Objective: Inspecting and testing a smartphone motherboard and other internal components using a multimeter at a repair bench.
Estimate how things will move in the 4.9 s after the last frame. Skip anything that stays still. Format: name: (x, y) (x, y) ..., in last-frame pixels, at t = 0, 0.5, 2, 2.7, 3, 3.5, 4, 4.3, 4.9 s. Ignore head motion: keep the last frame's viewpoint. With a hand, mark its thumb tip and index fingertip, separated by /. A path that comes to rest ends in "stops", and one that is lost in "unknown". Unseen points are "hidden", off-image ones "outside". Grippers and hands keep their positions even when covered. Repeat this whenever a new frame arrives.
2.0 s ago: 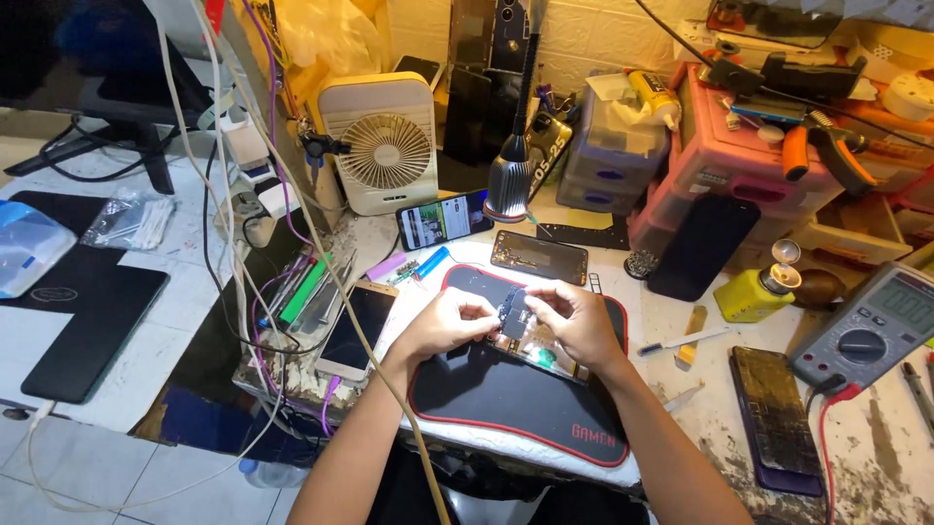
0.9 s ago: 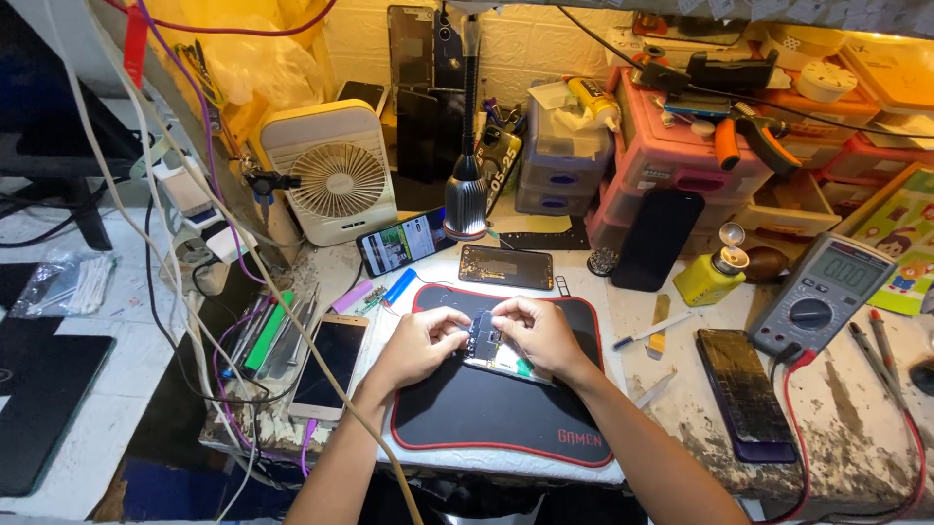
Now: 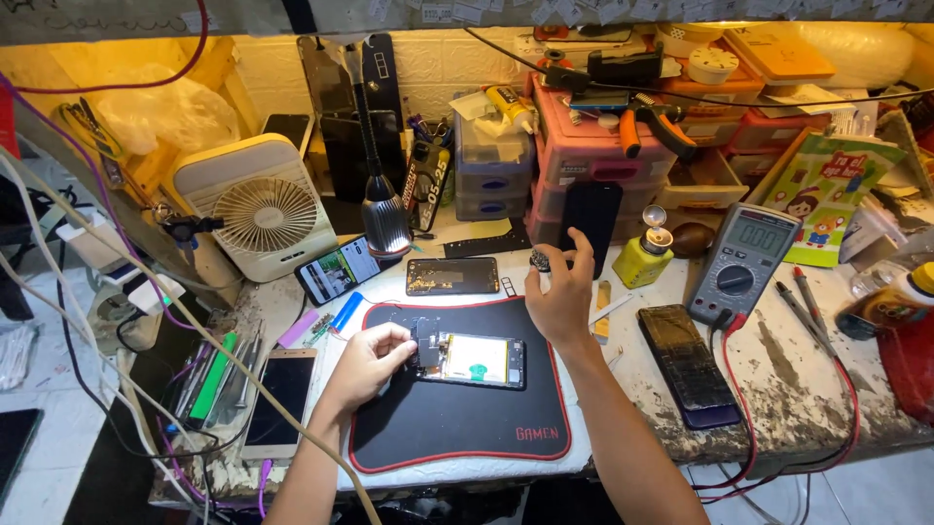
opened smartphone with exposed battery: (470, 359) (462, 356) (451, 357) (459, 328) (456, 334) (457, 340) (456, 340) (447, 317) (453, 330)
black motherboard cover: (426, 346) (430, 342) (420, 350) (435, 295) (433, 298) (436, 307) (437, 295) (430, 294) (432, 319)
left hand: (413, 347)/(416, 348) (412, 346)/(419, 340) (417, 361)/(419, 339) (424, 307)/(430, 301) (429, 304)/(432, 314) (431, 312)/(433, 323) (433, 311)/(432, 327) (427, 312)/(424, 320) (400, 303)/(398, 286)
right hand: (532, 273)/(533, 256) (439, 326)/(432, 316) (437, 391)/(448, 329) (444, 287)/(440, 293) (438, 290)/(436, 300) (438, 285)/(438, 313) (449, 297)/(445, 277) (431, 347)/(452, 278) (457, 366)/(453, 299)

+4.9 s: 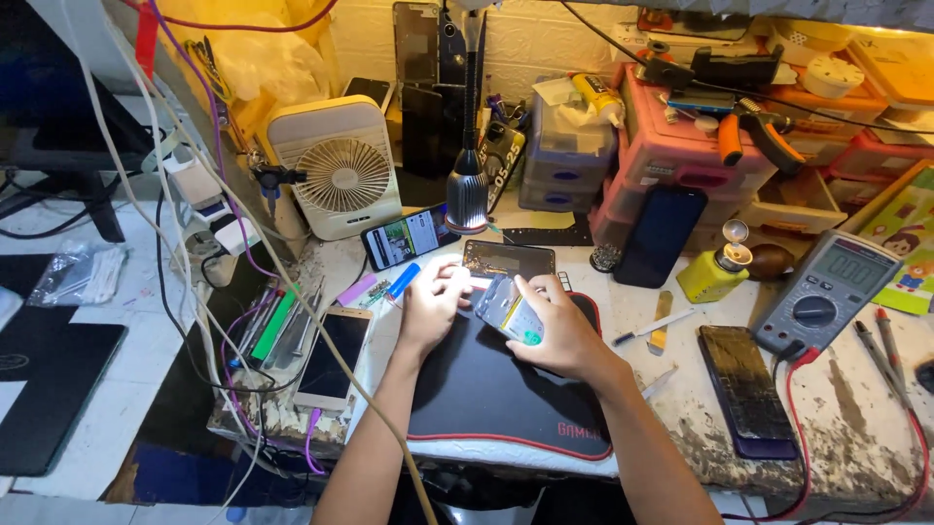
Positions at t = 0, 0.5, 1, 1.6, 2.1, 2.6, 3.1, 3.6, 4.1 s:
opened smartphone with exposed battery: (511, 312) (526, 355) stops
left hand: (466, 276)/(465, 259) (432, 275)/(435, 260) (436, 273)/(442, 260) (436, 273)/(443, 264) stops
right hand: (512, 348)/(517, 281) (535, 319)/(538, 277) (634, 237)/(661, 209) (530, 301)/(522, 298) (655, 278)/(680, 258) (643, 293)/(681, 257) (642, 288)/(681, 257) (660, 251)/(692, 246) (669, 195)/(708, 206)

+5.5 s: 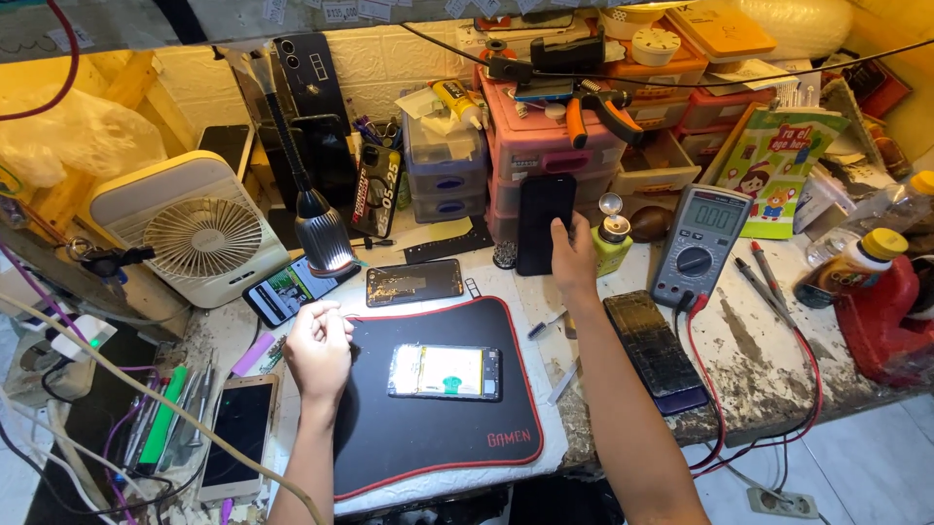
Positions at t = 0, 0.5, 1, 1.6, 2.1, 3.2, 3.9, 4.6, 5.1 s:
opened smartphone with exposed battery: (445, 372) (445, 372) (445, 372) (445, 372) (443, 372) (429, 370) (453, 385) (471, 355) (462, 372)
left hand: (330, 314)/(339, 306) (330, 315)/(340, 306) (331, 317)/(341, 308) (329, 315)/(339, 306) (330, 313)/(340, 304) (323, 308)/(332, 302) (353, 328)/(358, 345) (305, 346)/(298, 337) (285, 390)/(275, 378)
right hand: (554, 219)/(566, 211) (553, 223)/(557, 216) (561, 215)/(558, 215) (533, 256)/(522, 246) (435, 364)/(449, 350) (430, 401)/(423, 352) (446, 336)/(444, 334) (482, 345)/(470, 329) (487, 348)/(475, 319)

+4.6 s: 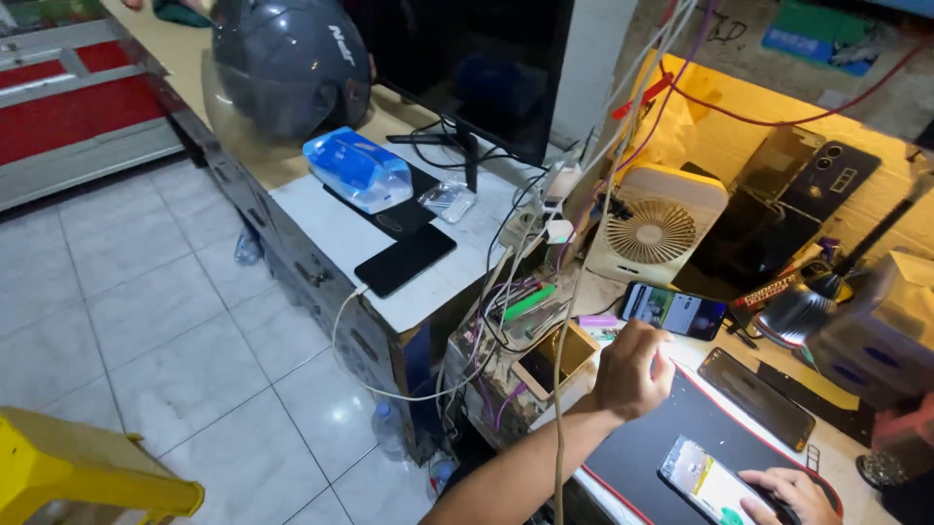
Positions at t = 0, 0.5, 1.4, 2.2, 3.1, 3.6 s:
opened smartphone with exposed battery: (718, 491) (718, 496) (705, 459) (702, 449) (689, 469) (689, 469)
metal tweezers: outside outside outside outside outside (666, 433)
left hand: (653, 350)/(663, 341) (636, 365)/(647, 353) (636, 373)/(639, 348) (559, 301)/(583, 316) (643, 381)/(655, 387) (675, 455)/(666, 470)
right hand: (741, 497)/(738, 471) (771, 509)/(789, 477) (699, 494)/(740, 436) (687, 473)/(722, 426) outside (714, 457)/(677, 440)

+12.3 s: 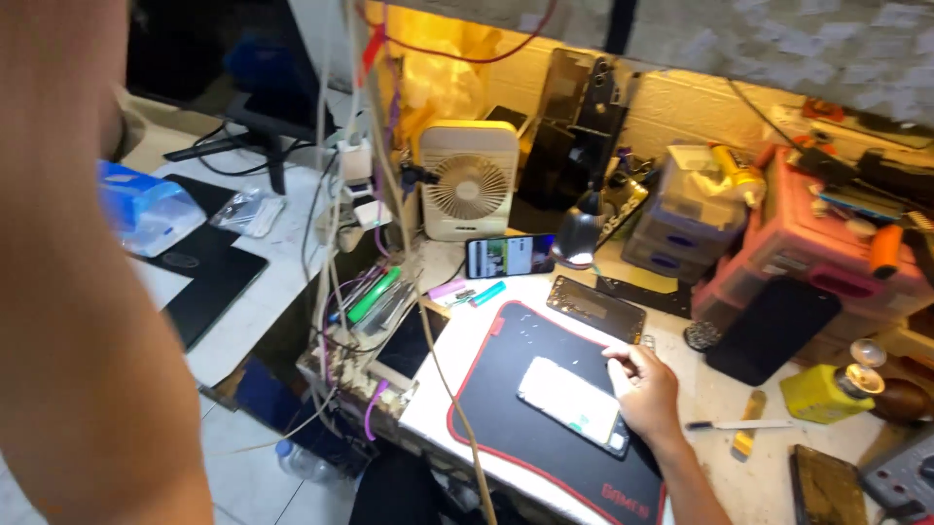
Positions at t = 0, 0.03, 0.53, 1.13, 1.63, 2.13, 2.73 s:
small precision screwdriver: hidden hidden hidden hidden (576, 325) (582, 302) (565, 310)
left hand: (25, 74)/outside (25, 74)/outside (438, 366)/(445, 356) (401, 287)/(400, 293) (588, 343)/(561, 343) (517, 297)/(525, 299) (519, 307)/(525, 309)
right hand: (614, 362)/(603, 356) (613, 363)/(603, 358) (586, 424)/(596, 364) (579, 407)/(585, 366) (585, 328)/(579, 318) (566, 307)/(589, 280) (555, 319)/(574, 289)

